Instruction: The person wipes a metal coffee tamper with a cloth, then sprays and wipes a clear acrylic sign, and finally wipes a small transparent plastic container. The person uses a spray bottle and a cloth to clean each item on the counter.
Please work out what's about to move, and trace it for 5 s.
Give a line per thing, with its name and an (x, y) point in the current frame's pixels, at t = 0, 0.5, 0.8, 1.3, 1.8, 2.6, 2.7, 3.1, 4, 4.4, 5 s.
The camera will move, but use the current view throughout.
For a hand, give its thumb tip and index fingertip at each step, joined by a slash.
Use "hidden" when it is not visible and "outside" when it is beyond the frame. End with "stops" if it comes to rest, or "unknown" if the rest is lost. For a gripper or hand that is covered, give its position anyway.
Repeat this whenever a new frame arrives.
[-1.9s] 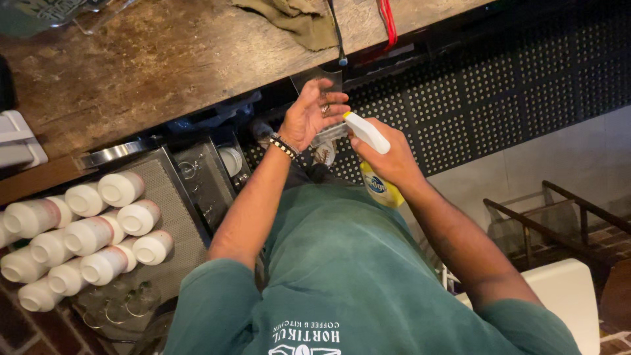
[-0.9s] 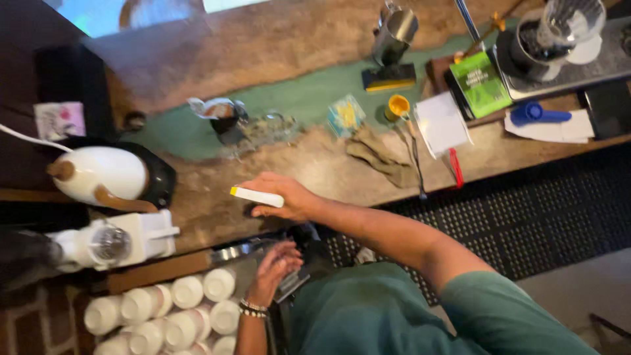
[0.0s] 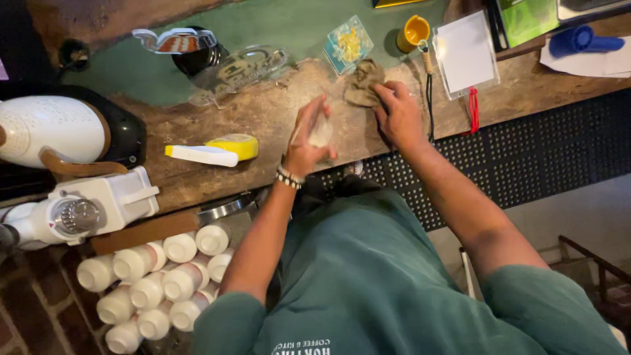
olive-brown cloth: (365, 85) (335, 105) (333, 107) (323, 125) (354, 127) (356, 103) (353, 106) (344, 106) (351, 114) (361, 108) (345, 126)
clear acrylic sign with base: (319, 128) (311, 123) (311, 123) (313, 121) (310, 108) (324, 118) (331, 120) (332, 130) (336, 133) (337, 128) (333, 127)
left hand: (339, 153)/(319, 101) (327, 151)/(308, 95) (319, 151)/(307, 93) (313, 139)/(308, 88) (325, 124)/(320, 114) (284, 120)/(313, 113) (303, 125)/(305, 114) (316, 125)/(313, 119) (317, 127)/(318, 120) stops
right hand: (376, 109)/(375, 84) (338, 122)/(336, 99) (331, 139)/(315, 122) (337, 146)/(315, 133) (365, 115)/(355, 112) (359, 106)/(365, 87) (358, 107)/(363, 89) (337, 136)/(330, 106) (356, 130)/(352, 117) (358, 122)/(355, 99) (349, 148)/(337, 134)

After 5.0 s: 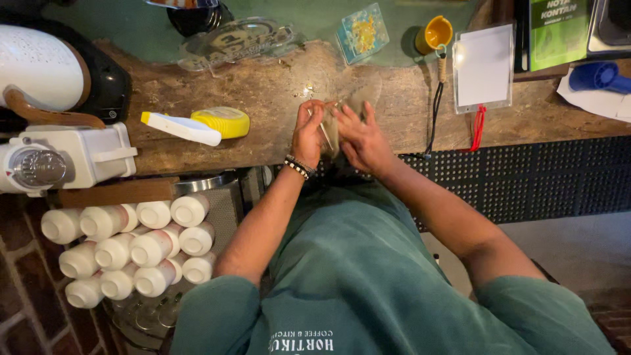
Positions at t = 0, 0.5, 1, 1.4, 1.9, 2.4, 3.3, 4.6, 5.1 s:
olive-brown cloth: (345, 118) (330, 135) (366, 124) (364, 133) (387, 133) (325, 136) (348, 101) (390, 98) (391, 95)
clear acrylic sign with base: (333, 116) (345, 101) (344, 104) (330, 114) (326, 114) (332, 121) (352, 119) (353, 114) (354, 113)
left hand: (317, 109)/(321, 105) (302, 106)/(313, 105) (323, 123)/(324, 106) (340, 152)/(346, 114) (295, 99)/(348, 93) (315, 92)/(361, 98) (331, 105)/(328, 88) (325, 104)/(325, 91) (321, 103)/(320, 90)
right hand: (346, 142)/(336, 125) (324, 150)/(321, 118) (366, 136)/(376, 99) (377, 122)/(371, 110) (403, 134)/(396, 114) (335, 144)/(328, 117) (343, 111)/(345, 83) (375, 111)/(385, 82) (374, 104)/(378, 75)

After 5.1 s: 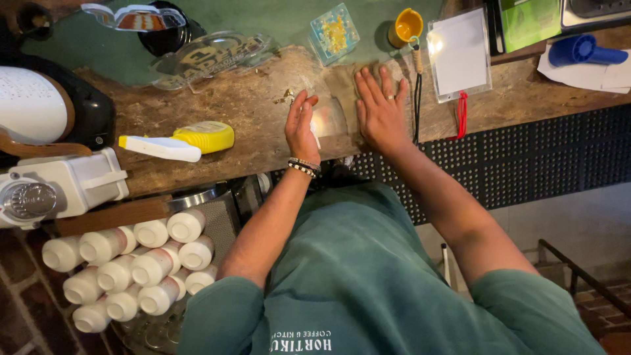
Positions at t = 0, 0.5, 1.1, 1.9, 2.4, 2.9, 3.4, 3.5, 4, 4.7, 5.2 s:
olive-brown cloth: (375, 91) (370, 89) (307, 108) (340, 145) (352, 156) (378, 160) (328, 105) (335, 83) (355, 96) (342, 146) (334, 124)
clear acrylic sign with base: (340, 112) (331, 109) (340, 112) (337, 110) (311, 97) (295, 81) (292, 91) (280, 92) (265, 90) (349, 98) (366, 109)
left hand: (306, 106)/(305, 93) (291, 103)/(291, 89) (286, 107)/(294, 96) (301, 120)/(300, 86) (317, 120)/(338, 68) (283, 83)/(307, 69) (306, 76)/(313, 64) (312, 80)/(316, 65) (322, 73)/(329, 57) (313, 133)/(316, 33) (337, 126)/(335, 119)
right hand: (359, 102)/(360, 73) (357, 102)/(357, 74) (305, 134)/(298, 110) (351, 136)/(350, 111) (364, 122)/(344, 118) (384, 144)/(369, 133) (327, 131)/(328, 83) (337, 109)/(340, 60) (344, 120)/(339, 118) (334, 115)/(351, 64) (348, 96)/(351, 95)

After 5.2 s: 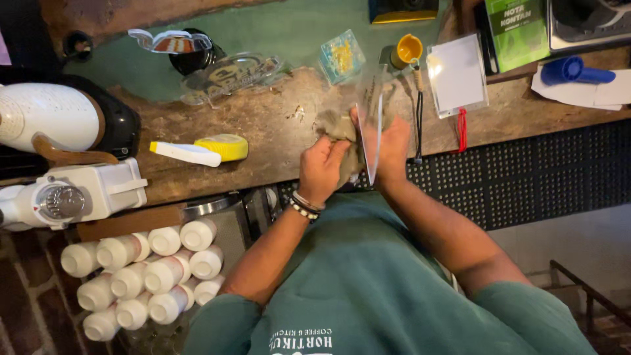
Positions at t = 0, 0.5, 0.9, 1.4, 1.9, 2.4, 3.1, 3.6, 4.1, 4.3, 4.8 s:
olive-brown cloth: (340, 138) (335, 135) (334, 160) (401, 114) (354, 149) (361, 132) (352, 154) (352, 160) (366, 133) (361, 151) (373, 126)
clear acrylic sign with base: (371, 123) (361, 110) (350, 115) (294, 104) (327, 137) (336, 145) (333, 117) (335, 123) (333, 131) (343, 126) (346, 140)
left hand: (343, 139)/(341, 134) (354, 143)/(313, 80) (311, 103)/(333, 53) (307, 87)/(323, 69) (327, 101)/(344, 93) (331, 102)/(344, 91) (331, 97)/(346, 91) (336, 96)/(350, 89) (342, 104)/(358, 94) (340, 99)/(355, 92) (342, 104)/(356, 95)
right hand: (353, 111)/(357, 111) (346, 113)/(346, 106) (332, 137)/(332, 138) (391, 118)/(387, 101) (372, 154)/(338, 130) (356, 127)/(361, 115) (360, 161)/(343, 145) (355, 163)/(339, 151) (367, 138)/(357, 126) (361, 149)/(348, 134) (375, 128)/(368, 119)

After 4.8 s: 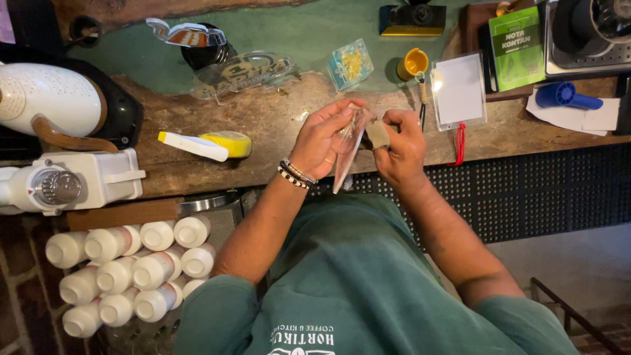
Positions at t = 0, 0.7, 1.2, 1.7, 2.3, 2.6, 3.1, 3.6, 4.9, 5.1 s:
olive-brown cloth: (377, 134) (369, 139) (355, 160) (362, 147) (367, 145) (381, 138) (398, 122) (358, 143) (361, 154) (359, 155)
clear acrylic sign with base: (349, 146) (352, 143) (339, 118) (341, 130) (338, 117) (338, 132) (355, 101) (369, 102) (375, 109) (366, 105)
left hand: (347, 110)/(362, 103) (344, 105)/(357, 98) (321, 93)/(335, 88) (302, 107)/(321, 104) (304, 109)/(319, 103) (310, 112)/(336, 116) (311, 108)/(344, 98) (319, 108)/(344, 90) (329, 126)/(347, 87) (323, 118)/(347, 78)
right hand: (378, 137)/(372, 127) (366, 145)/(362, 136) (362, 159)/(350, 141) (365, 151)/(356, 135) (357, 146)/(358, 131) (381, 132)/(369, 125) (390, 119)/(396, 89) (354, 145)/(353, 122) (346, 150)/(353, 110) (342, 145)/(348, 105)

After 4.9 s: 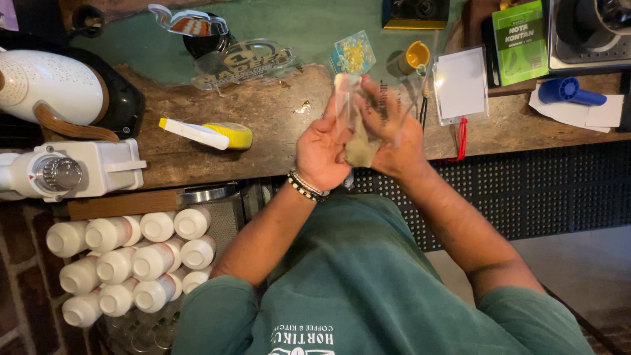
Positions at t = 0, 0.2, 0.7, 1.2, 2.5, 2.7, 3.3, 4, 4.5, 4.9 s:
olive-brown cloth: (362, 146) (360, 147) (354, 144) (402, 117) (338, 168) (357, 164) (348, 130) (351, 110) (369, 140) (393, 139)
clear acrylic sign with base: (377, 101) (368, 97) (341, 82) (307, 108) (318, 133) (323, 140) (333, 132) (346, 122) (351, 109) (352, 100)
left hand: (330, 117)/(349, 78) (324, 109)/(349, 70) (295, 89)/(329, 75) (319, 86)/(352, 95) (322, 142)/(314, 123) (321, 138)/(317, 115) (325, 129)/(323, 111) (331, 119)/(329, 97) (313, 112)/(310, 86) (312, 112)/(307, 78)
right hand: (347, 142)/(355, 102) (343, 137)/(350, 96) (345, 144)/(342, 118) (456, 95)/(418, 84) (333, 151)/(332, 143) (357, 161)/(363, 146) (342, 147)/(339, 130) (348, 136)/(343, 122) (370, 148)/(362, 139) (391, 122)/(385, 112)

